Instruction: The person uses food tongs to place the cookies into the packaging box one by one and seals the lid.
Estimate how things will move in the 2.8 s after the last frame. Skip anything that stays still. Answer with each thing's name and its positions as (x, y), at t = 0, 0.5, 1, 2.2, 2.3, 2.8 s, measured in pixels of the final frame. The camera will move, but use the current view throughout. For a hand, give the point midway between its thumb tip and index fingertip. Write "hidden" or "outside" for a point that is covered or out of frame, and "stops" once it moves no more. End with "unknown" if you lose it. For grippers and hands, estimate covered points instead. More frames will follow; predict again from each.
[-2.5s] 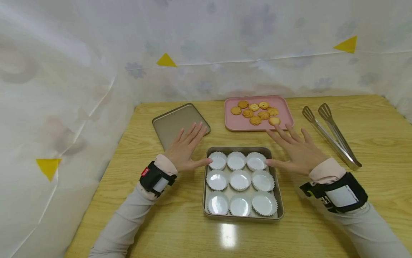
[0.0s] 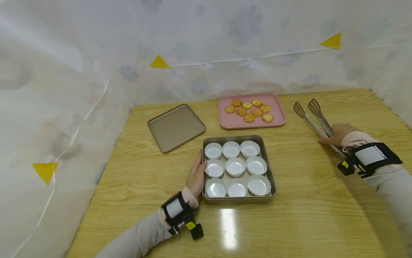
metal food tongs: hidden (319, 119) (293, 113) (271, 123) (271, 123) (269, 120)

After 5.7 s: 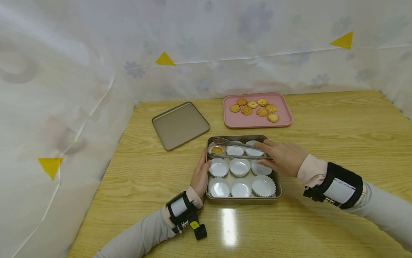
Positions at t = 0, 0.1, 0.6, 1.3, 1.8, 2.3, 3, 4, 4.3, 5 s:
metal food tongs: (243, 150) (244, 150) (265, 139) (290, 124) (297, 124) (296, 122) (297, 122) (280, 127) (271, 140) (265, 151)
pale smooth round cookie: (273, 118) (273, 118) (273, 118) (273, 118) (273, 118) (273, 118) (276, 116) (252, 117) (238, 131) (235, 145)
right hand: (258, 155) (259, 154) (278, 146) (301, 132) (309, 131) (309, 129) (309, 130) (294, 138) (287, 148) (279, 158)

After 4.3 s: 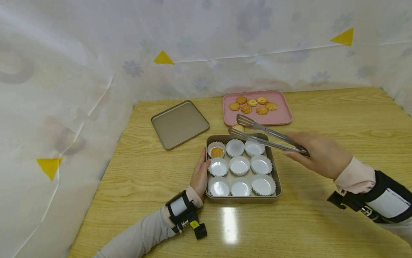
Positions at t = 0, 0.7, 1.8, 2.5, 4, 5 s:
metal food tongs: (270, 138) (265, 150) (262, 151) (265, 149) (288, 119) (283, 116)
pale smooth round cookie: (238, 130) (234, 144) (235, 147) (234, 151) stops
right hand: (287, 147) (279, 156) (277, 157) (280, 155) (300, 126) (295, 124)

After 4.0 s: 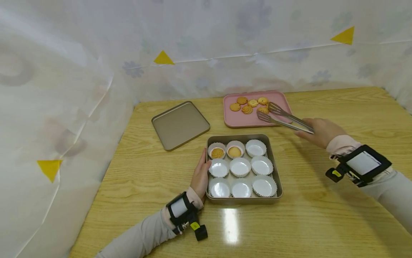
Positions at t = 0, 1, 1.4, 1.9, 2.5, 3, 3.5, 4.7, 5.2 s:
metal food tongs: (288, 120) (284, 116) (286, 117) (294, 123) (294, 142) (293, 150) (289, 151) (289, 143) (301, 118)
golden swirl cookie: (263, 110) (263, 110) (263, 110) (265, 116) (257, 131) (257, 142) (256, 144) (255, 151) (255, 151)
right hand: (301, 127) (296, 125) (298, 124) (306, 131) (312, 149) (311, 159) (305, 156) (305, 149) (312, 124)

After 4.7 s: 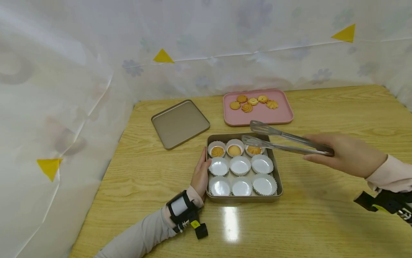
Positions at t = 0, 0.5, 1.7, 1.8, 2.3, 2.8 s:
metal food tongs: (288, 142) (300, 116) (296, 111) (296, 111) (306, 114) (293, 112)
right hand: (305, 147) (312, 123) (307, 118) (307, 120) (315, 122) (304, 120)

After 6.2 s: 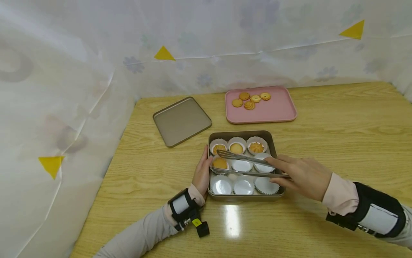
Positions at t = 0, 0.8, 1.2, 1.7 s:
metal food tongs: (252, 166) (280, 124) (280, 117) (276, 115)
right hand: (270, 170) (292, 133) (292, 124) (287, 120)

